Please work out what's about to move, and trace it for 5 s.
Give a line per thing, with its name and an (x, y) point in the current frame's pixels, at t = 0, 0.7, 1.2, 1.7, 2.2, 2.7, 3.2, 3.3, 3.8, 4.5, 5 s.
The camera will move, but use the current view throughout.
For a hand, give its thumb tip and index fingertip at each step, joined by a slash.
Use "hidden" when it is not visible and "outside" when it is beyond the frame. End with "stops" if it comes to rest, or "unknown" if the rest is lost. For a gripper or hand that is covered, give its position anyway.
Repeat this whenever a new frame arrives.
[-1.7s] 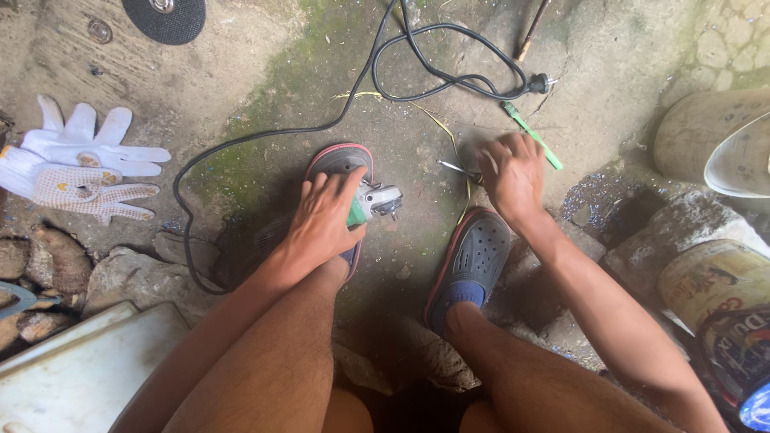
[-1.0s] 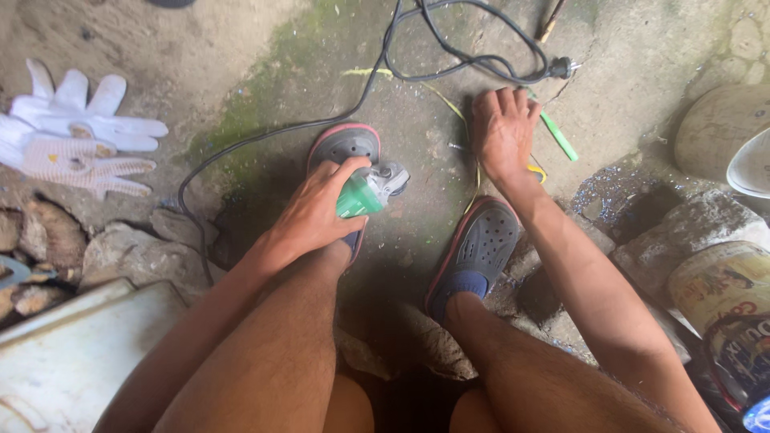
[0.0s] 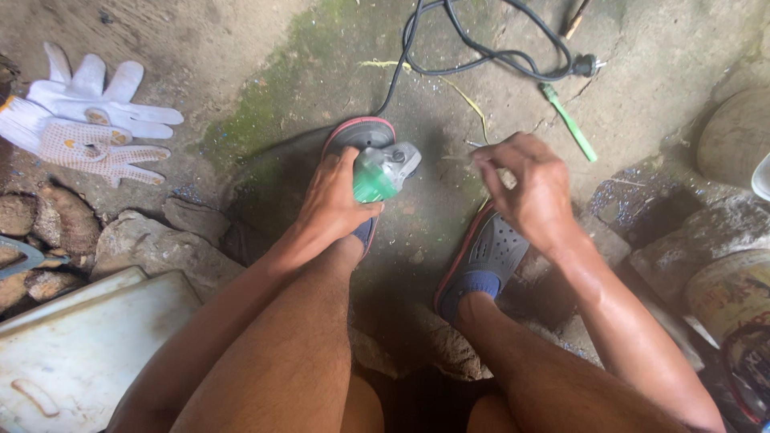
green angle grinder with black cord: (377, 177) (380, 162) (380, 164) (381, 168) (386, 167) (385, 167) (394, 170) (389, 172) (394, 174) (393, 176) (399, 176)
long thin stick: (469, 159) (512, 164) (516, 176) (519, 179) (545, 209) (549, 216) (552, 210) (553, 210) (552, 206) stops
left hand: (381, 204)/(356, 150) (380, 197)/(358, 145) (381, 199)/(357, 145) (379, 198)/(361, 143) (384, 191)/(374, 138) (392, 180)/(374, 135) (390, 187)/(381, 140) (390, 189)/(382, 140) (385, 194)/(386, 143) (383, 197)/(388, 146) (381, 202)/(391, 147)
right hand: (492, 164)/(481, 155) (434, 163)/(424, 150) (429, 165)/(420, 152) (429, 171)/(421, 161) (441, 195)/(441, 188) (441, 205)/(439, 193) (443, 204)/(443, 190) (445, 208)/(441, 190) (446, 205)/(439, 185) (449, 207)/(441, 189) (453, 209)/(445, 190)

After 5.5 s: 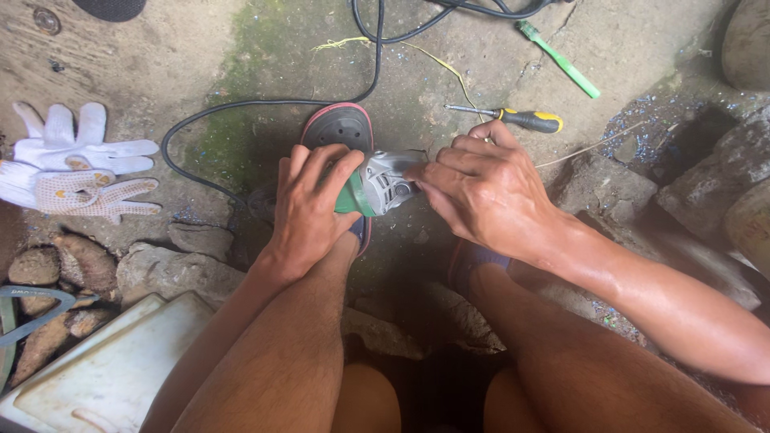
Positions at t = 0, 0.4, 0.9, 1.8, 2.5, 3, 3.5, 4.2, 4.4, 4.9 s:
green angle grinder with black cord: (371, 185) (370, 185) (364, 170) (363, 168) (361, 169) (362, 169) (375, 168) (370, 165) stops
long thin stick: (541, 166) (542, 169) (524, 209) (521, 268) (519, 268) (523, 269) hidden hidden hidden hidden
green toothbrush: (561, 59) (561, 59) (561, 59) (561, 59) (561, 59) (561, 59) (561, 59) (561, 59) (556, 60) (479, 142)
left hand: (360, 213)/(362, 153) (361, 212)/(365, 154) (364, 197)/(346, 140) (364, 197)/(342, 140) (368, 199)/(344, 140) (367, 197)/(342, 139) (366, 198)/(362, 137) (364, 195)/(362, 137) (360, 192)/(357, 135) (360, 191)/(351, 134)
right hand: (427, 187)/(412, 171) (428, 194)/(415, 180) (433, 194)/(429, 181) (421, 174)/(412, 162) (421, 175)/(413, 160) (422, 173)/(416, 161) (428, 176)/(425, 165) (470, 109)/(479, 105) (550, 72)/(558, 57) (492, 155)/(500, 135)

